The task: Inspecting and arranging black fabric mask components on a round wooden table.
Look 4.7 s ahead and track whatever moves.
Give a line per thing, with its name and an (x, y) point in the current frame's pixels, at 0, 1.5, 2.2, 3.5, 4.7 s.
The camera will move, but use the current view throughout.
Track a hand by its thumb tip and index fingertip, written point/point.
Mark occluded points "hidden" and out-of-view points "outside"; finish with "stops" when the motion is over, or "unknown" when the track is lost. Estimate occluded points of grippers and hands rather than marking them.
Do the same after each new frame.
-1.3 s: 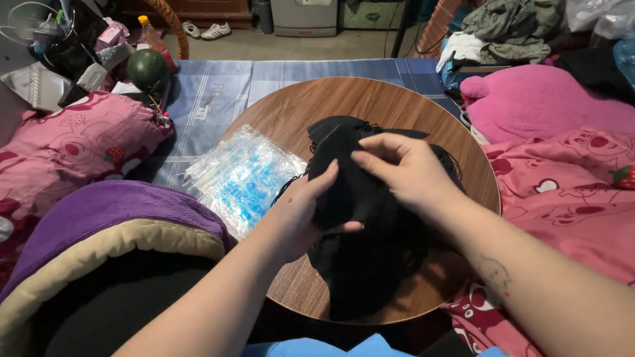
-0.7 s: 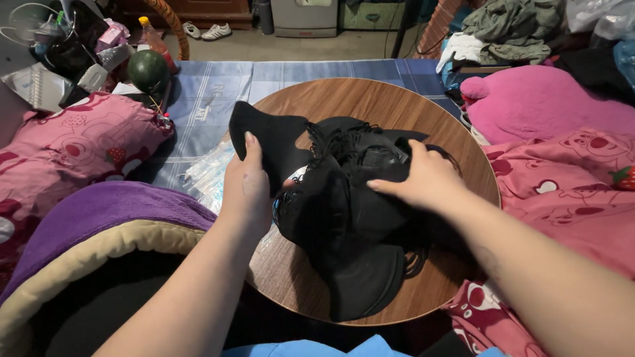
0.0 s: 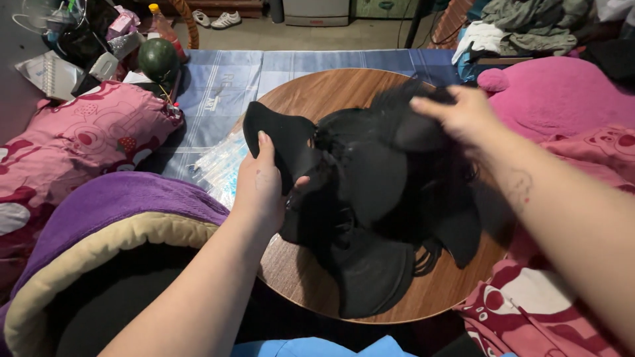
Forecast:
stack of black masks: (282, 144) (305, 154) (268, 134) (328, 166) (350, 171)
loose pile of black masks: (412, 159) (411, 187) stops
black fabric mask: hidden (375, 167) (453, 118) (369, 150) hidden
left hand: (260, 124)/(275, 137) (288, 131)/(303, 146) (249, 124)/(276, 131) (297, 134)/(342, 148) (368, 174)/(366, 186)
right hand: (407, 103)/(422, 101) (393, 168)/(404, 161) (484, 98)/(479, 92) (400, 130)/(400, 119) (369, 160)/(371, 115)

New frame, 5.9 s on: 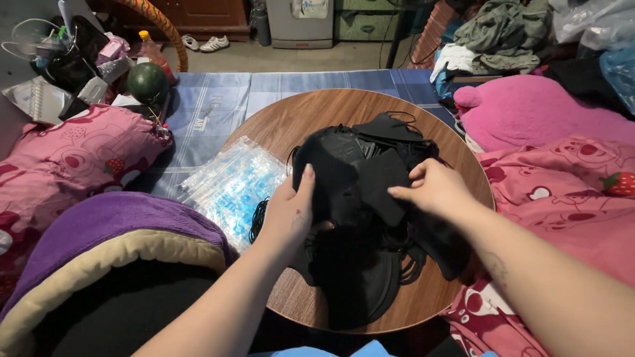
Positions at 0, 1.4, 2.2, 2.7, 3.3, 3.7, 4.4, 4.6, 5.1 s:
stack of black masks: (325, 178) (326, 181) (338, 187) (319, 183) (343, 188) (345, 188) (326, 178) (318, 179) (324, 180)
black fabric mask: (383, 184) (382, 177) (373, 192) (358, 168) (348, 186) hidden hidden hidden hidden
left hand: (307, 164)/(319, 182) (312, 168)/(323, 186) (341, 183)/(346, 198) (291, 156)/(324, 174) (304, 153)/(345, 174) (338, 171)/(349, 183) (317, 165)/(324, 178) (305, 166)/(318, 173) (313, 167)/(320, 179)
right hand: (395, 193)/(414, 180) (406, 169)/(411, 165) (381, 160)/(386, 149) (381, 145)/(379, 139) (360, 170)/(360, 157) (360, 161)/(358, 144) (395, 185)/(394, 165) (462, 202)/(472, 188) (449, 231)/(465, 226)

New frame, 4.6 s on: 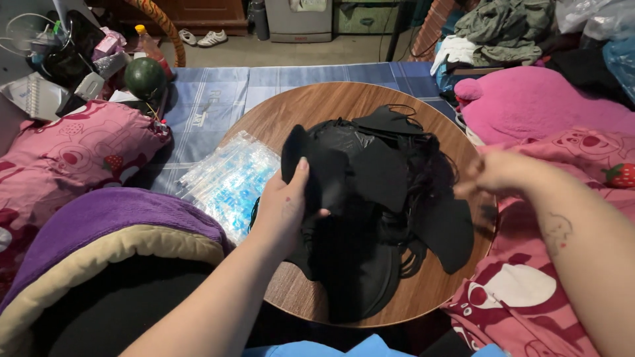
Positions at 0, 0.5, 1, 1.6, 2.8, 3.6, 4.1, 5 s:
stack of black masks: (316, 174) (321, 175) (322, 177) (341, 184) (318, 177) (342, 188) (339, 190) (326, 175)
black fabric mask: (446, 233) (445, 233) (444, 235) (380, 185) (354, 144) (344, 185) hidden hidden
left hand: (302, 160)/(315, 167) (310, 162)/(318, 174) (313, 164)/(320, 177) (341, 183)/(344, 202) (299, 147)/(329, 171) (329, 157)/(345, 173) (351, 188)/(350, 198) (304, 154)/(323, 183)
right hand: (461, 195)/(471, 181) (448, 225)/(464, 219) (446, 223)/(458, 215) (380, 177)/(382, 151) (387, 133)/(394, 124) (359, 169)/(353, 151) (337, 170)/(331, 141) (400, 183)/(408, 161)

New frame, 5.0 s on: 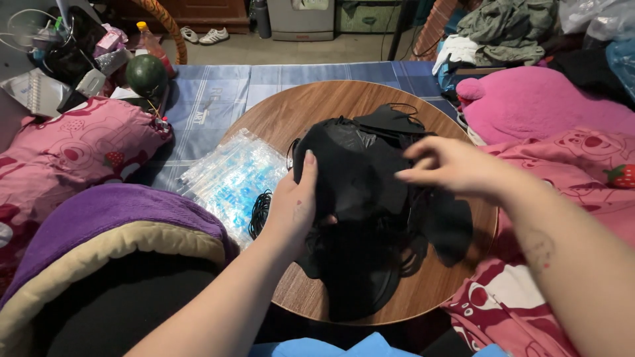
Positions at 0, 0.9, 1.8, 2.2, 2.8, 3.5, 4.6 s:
stack of black masks: (329, 173) (332, 177) (353, 180) (318, 168) (344, 181) (349, 180) (328, 172)
black fabric mask: (446, 228) (445, 229) (393, 200) (364, 161) (351, 176) hidden hidden
left hand: (308, 152)/(326, 180) (314, 156)/(330, 184) (359, 186)/(360, 205) (320, 160)/(333, 182) (293, 142)/(346, 164) (341, 164)/(353, 175) (320, 157)/(328, 174)
right hand: (403, 181)/(411, 159) (450, 225)/(466, 213) (379, 186)/(387, 169) (382, 151)/(396, 143) (355, 163)/(361, 142) (357, 152)/(366, 127) (448, 184)/(460, 176)

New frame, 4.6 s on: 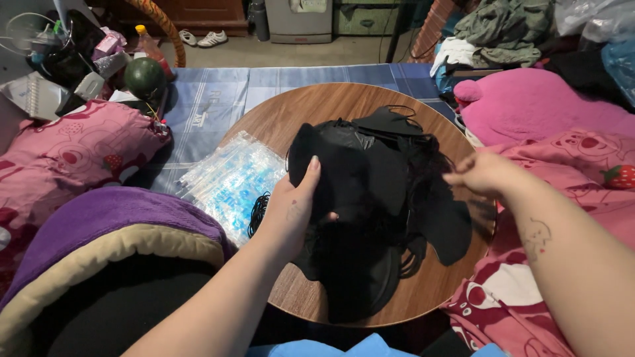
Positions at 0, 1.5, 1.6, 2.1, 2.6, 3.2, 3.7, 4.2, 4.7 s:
stack of black masks: (325, 173) (330, 176) (330, 176) (342, 179) (325, 172) (327, 179) (343, 182) (346, 182) (347, 185)
black fabric mask: (444, 226) (463, 183) (459, 162) (396, 202) (369, 175) (357, 170) (348, 179) hidden hidden
left hand: (317, 157)/(325, 174) (319, 166)/(330, 179) (318, 167)/(329, 180) (346, 176)/(347, 201) (328, 168)/(334, 187) (300, 141)/(339, 160) (295, 144)/(345, 166) (342, 168)/(357, 184) (349, 177)/(351, 193)
right hand: (445, 184)/(457, 176) (468, 164)/(478, 156) (466, 144)/(476, 137) (372, 187)/(381, 176) (382, 144)/(407, 130) (368, 144)/(368, 138) (364, 156)/(367, 149) (361, 159)/(364, 153) (362, 163)/(353, 147)

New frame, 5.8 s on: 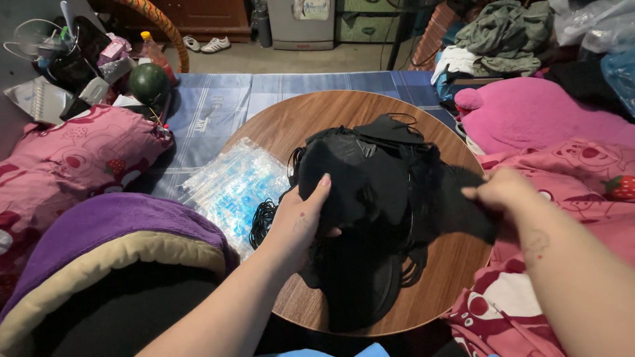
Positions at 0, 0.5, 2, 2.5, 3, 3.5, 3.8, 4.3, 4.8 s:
black fabric mask: (458, 203) (416, 186) (349, 189) hidden hidden hidden hidden hidden hidden
left hand: (325, 177)/(336, 190) (330, 177)/(346, 192) (304, 149)/(349, 167) (340, 174)/(352, 191) (303, 148)/(341, 164) (295, 144)/(337, 160) (304, 148)/(349, 169) (297, 144)/(341, 162) (294, 147)/(336, 157)
right hand: (467, 195)/(481, 194) (416, 158)/(418, 150) (353, 165)/(357, 150) (360, 143)/(356, 140) (355, 147)/(329, 142) (377, 145)/(348, 151) (364, 150)/(334, 172) (364, 146)/(345, 191) (365, 147)/(347, 180)

